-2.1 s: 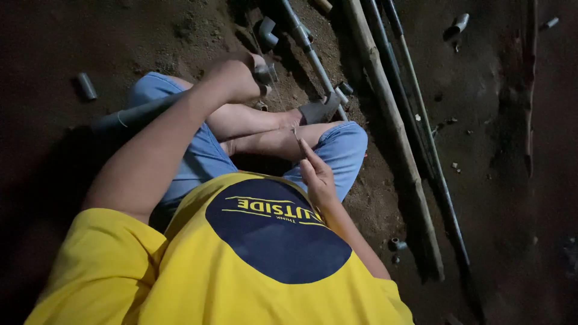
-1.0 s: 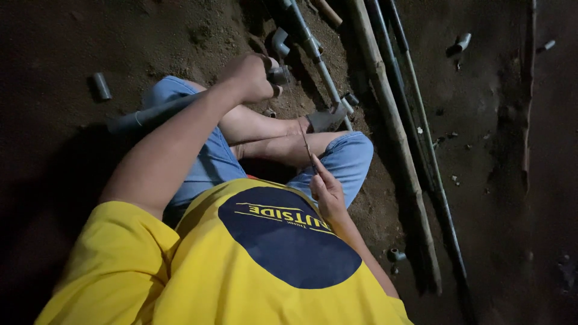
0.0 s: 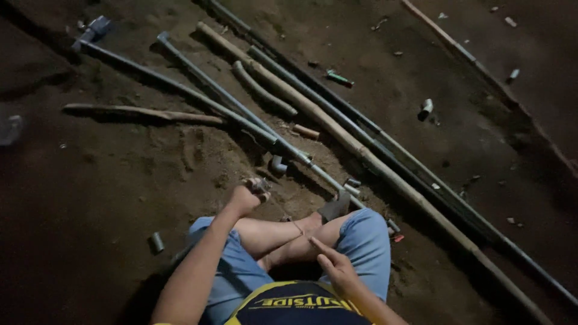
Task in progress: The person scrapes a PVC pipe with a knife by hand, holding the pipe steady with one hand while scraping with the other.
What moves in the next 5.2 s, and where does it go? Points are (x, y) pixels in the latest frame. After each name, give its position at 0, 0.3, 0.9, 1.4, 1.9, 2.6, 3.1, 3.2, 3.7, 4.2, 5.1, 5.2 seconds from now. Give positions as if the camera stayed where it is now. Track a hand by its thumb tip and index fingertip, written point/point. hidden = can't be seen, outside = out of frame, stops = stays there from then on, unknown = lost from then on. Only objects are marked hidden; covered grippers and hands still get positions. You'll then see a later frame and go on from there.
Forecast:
short gray PVC pipe: (212, 226) (206, 232) (209, 230) (207, 230) (208, 227) (206, 234) (203, 233) (202, 237) (207, 238) (204, 234) (203, 239) (204, 240)
left hand: (264, 191)/(263, 187) (267, 200)/(262, 196) (270, 204)/(266, 199) (266, 204)/(264, 201) (269, 201)/(258, 199) (267, 206)/(261, 207) (265, 202)/(255, 195) (265, 206)/(261, 204) (271, 210)/(265, 210) (266, 201)/(261, 202) (263, 205)/(254, 207) (270, 209)/(263, 203)
right hand: (320, 257)/(311, 241) (312, 256)/(305, 239) (309, 250)/(302, 234) (310, 252)/(303, 234) (314, 256)/(307, 238) (312, 254)/(306, 236) (317, 257)/(310, 240) (312, 255)/(306, 237) (311, 251)/(304, 234) (313, 250)/(307, 236) (311, 256)/(305, 239) (310, 255)/(305, 236)

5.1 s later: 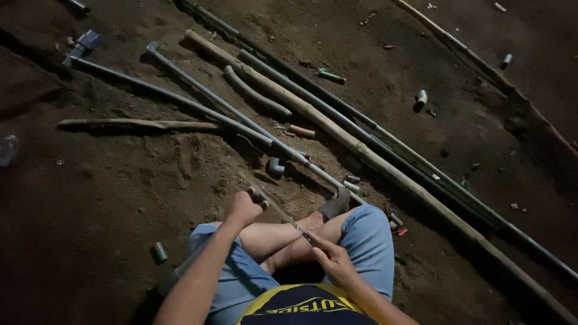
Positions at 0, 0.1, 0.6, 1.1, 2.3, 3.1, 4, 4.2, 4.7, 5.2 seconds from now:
short gray PVC pipe: (208, 243) (208, 244) (202, 246) (206, 259) (217, 263) (217, 257) (222, 257) (222, 257) (221, 254) (215, 247)
long thin knife: (284, 214) (288, 213) (292, 210) (308, 194) (280, 219) (275, 212) (279, 212) stops
left hand: (264, 205)/(256, 207) (272, 207)/(265, 202) (261, 190)/(261, 189) (265, 209)/(250, 203) (267, 215)/(257, 214) (259, 215)/(258, 221) (265, 218)/(266, 220) (266, 220)/(267, 223) (269, 210)/(266, 213) (256, 203)/(255, 206)
right hand: (316, 252)/(309, 234) (315, 251)/(309, 232) (315, 253)/(312, 229) (328, 245)/(322, 236) (314, 254)/(298, 231) (307, 243)/(290, 222) (313, 245)/(295, 224) (317, 246)/(297, 224) (320, 245)/(302, 223) (323, 246)/(298, 234)

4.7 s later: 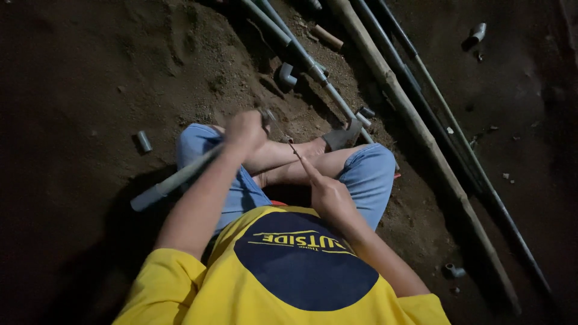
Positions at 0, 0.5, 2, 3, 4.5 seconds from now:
short gray PVC pipe: (201, 162) (197, 154) (194, 155) (196, 154) (188, 155)
left hand: (264, 126)/(259, 129) (253, 116)/(250, 119) (253, 122)/(250, 128) (251, 126)/(250, 125) (252, 120)/(243, 121)
right hand: (315, 178)/(303, 152) (316, 178)/(293, 161) (298, 174)/(289, 150) stops

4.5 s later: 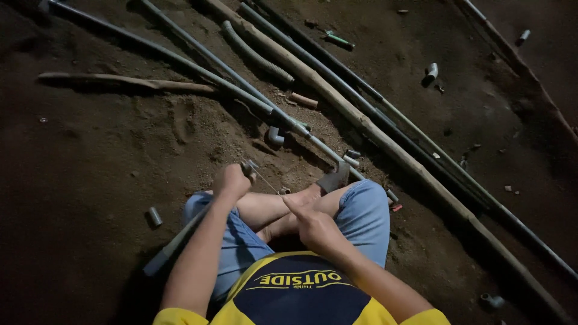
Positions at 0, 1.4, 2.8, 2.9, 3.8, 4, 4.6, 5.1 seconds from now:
left hand: (250, 179)/(243, 181) (245, 184)/(246, 186) (244, 184)/(246, 183) (244, 183)/(246, 182) (250, 191)/(245, 187) (247, 185)/(243, 183) (249, 182)/(248, 179) (242, 178)/(242, 177)
right hand: (300, 216)/(289, 201) (297, 216)/(282, 201) (296, 223)/(287, 208) (297, 221)/(290, 207) (293, 219)/(285, 200) (296, 210)/(283, 189) (292, 209)/(284, 186) (287, 208)/(277, 186)

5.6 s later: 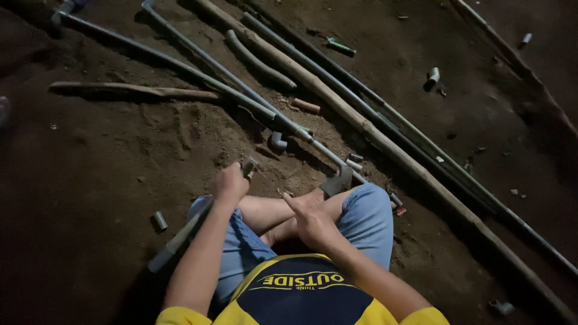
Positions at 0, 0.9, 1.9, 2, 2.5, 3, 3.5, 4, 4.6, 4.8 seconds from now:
short gray PVC pipe: (200, 217) (212, 212) (192, 223) (204, 219) (204, 216) (210, 211) (211, 214) (204, 213) (208, 212) (209, 211)
long thin knife: (270, 181) (279, 178) (267, 188) (271, 187) (274, 184) (282, 177) (283, 183) stops
left hand: (237, 178)/(237, 168) (254, 181)/(254, 172) (241, 179)/(233, 180) (248, 188)/(249, 186) (244, 185)/(243, 171) (252, 178)/(252, 167) (253, 183)/(254, 169) (246, 177)/(244, 166) (251, 177)/(247, 176) (244, 175)/(244, 173)
right hand: (298, 212)/(284, 191) (302, 209)/(294, 191) (294, 225)/(284, 207) (298, 223)/(284, 203) (297, 222)/(288, 200) (308, 212)/(295, 188) (306, 219)/(297, 197) (305, 221)/(296, 201) (307, 217)/(302, 204) (306, 217)/(301, 202)

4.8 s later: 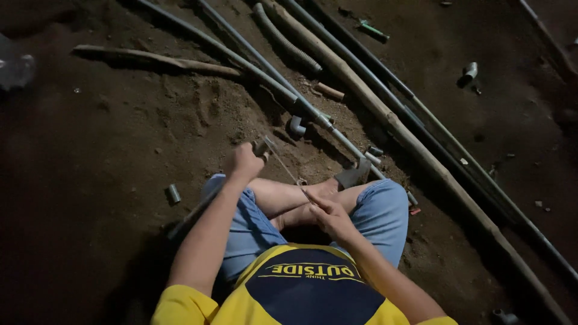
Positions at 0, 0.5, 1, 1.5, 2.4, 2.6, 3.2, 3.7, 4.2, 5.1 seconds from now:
short gray PVC pipe: (215, 192) (218, 194) (219, 192) (222, 195) (212, 193) (222, 196) (212, 196) (219, 196) (230, 202) (232, 191)
long thin knife: (287, 170) (289, 172) (291, 173) (292, 176) (287, 173) (290, 175) (289, 176) (292, 172) (292, 157) (304, 172)
left hand: (253, 159)/(253, 157) (259, 169)/(261, 170) (258, 165)/(259, 162) (260, 168)/(260, 162) (260, 156)/(252, 154) (264, 171)/(265, 164) (252, 161)/(251, 148) (263, 168)/(262, 152) (276, 176)/(278, 166) (273, 162)/(272, 154)
right hand: (312, 207)/(307, 192) (309, 202)/(303, 190) (318, 210)/(312, 197) (317, 212)/(310, 197) (314, 208)/(308, 195) (311, 204)/(305, 193) (315, 209)/(308, 197) (309, 201)/(304, 190) (310, 190)/(306, 176) (323, 200)/(320, 189)

